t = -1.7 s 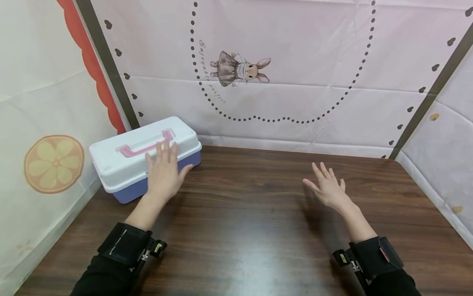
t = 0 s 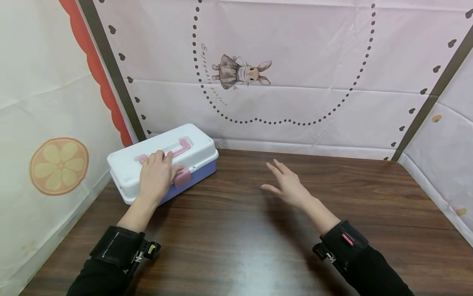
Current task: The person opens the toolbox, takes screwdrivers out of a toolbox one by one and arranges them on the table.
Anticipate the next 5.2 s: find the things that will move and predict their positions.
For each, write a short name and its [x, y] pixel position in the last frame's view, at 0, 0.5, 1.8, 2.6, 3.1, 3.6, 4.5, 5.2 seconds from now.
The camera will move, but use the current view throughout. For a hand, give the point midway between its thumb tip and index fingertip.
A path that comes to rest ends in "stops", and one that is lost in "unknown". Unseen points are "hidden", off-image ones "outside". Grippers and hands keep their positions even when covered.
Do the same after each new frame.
white and blue plastic toolbox: [163, 166] [182, 168] [209, 177] [229, 183] [241, 191] [255, 194] [267, 193] [268, 193]
left hand: [168, 160] [186, 164] [206, 166] [185, 165] [203, 182] [223, 194] [265, 208] [282, 215]
right hand: [255, 174] [230, 166] [227, 166] [247, 170] [261, 172] [274, 172] [287, 169] [285, 181]

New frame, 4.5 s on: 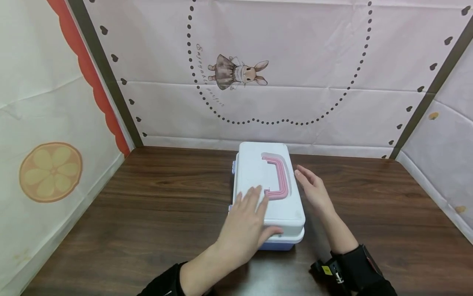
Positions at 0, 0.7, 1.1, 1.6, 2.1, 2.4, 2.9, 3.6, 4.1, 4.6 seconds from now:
left hand: [264, 211] [282, 217] [281, 217] unknown
right hand: [286, 170] [283, 182] [283, 183] [283, 185] [291, 176] [298, 180] [290, 179] [280, 178] [280, 177] [286, 181]

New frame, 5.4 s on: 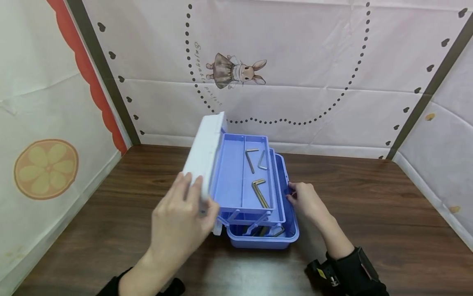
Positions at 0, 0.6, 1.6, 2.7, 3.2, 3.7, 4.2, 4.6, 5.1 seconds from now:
white and blue plastic toolbox: [255, 193] [239, 195] [232, 197] stops
left hand: [197, 187] [138, 218] [143, 226] [162, 176] stops
right hand: [278, 188] [278, 189] [278, 189] [278, 189] [278, 188] [271, 181] [235, 166] [227, 173] [227, 176]

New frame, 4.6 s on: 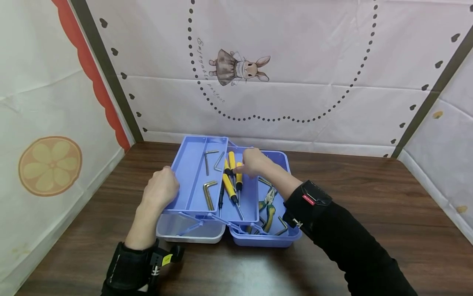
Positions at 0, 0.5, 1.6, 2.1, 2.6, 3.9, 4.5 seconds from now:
yellow-handled screwdriver: [239, 178] [238, 179] [244, 168] [259, 151] [301, 158] [374, 202] [381, 206]
right hand: [230, 171] [230, 174] [233, 166] [248, 150] [288, 155] [360, 198] [367, 202]

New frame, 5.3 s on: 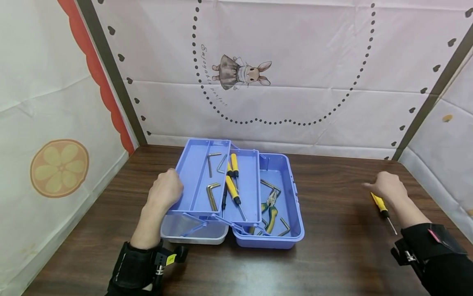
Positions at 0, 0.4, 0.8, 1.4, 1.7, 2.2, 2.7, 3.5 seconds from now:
yellow-handled screwdriver: [235, 168] [235, 168] [235, 168] [235, 168] [235, 168] [236, 168] [242, 170] [273, 148]
right hand: [357, 188] [315, 160] [266, 151] [230, 160] [228, 163] [226, 163] [230, 163] [261, 147]

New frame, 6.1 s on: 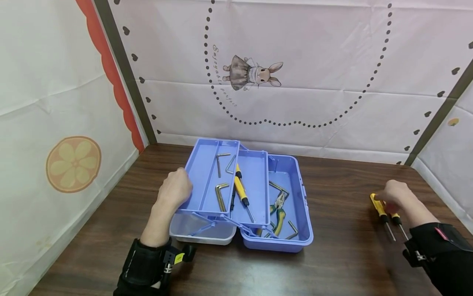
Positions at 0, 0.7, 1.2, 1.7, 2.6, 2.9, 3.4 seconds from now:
yellow-handled screwdriver: [242, 196] [242, 196] [242, 196] [242, 196] [245, 196] [250, 187] [286, 167]
right hand: [369, 197] [310, 164] [256, 178] [235, 189] [231, 192] [238, 183] [273, 165]

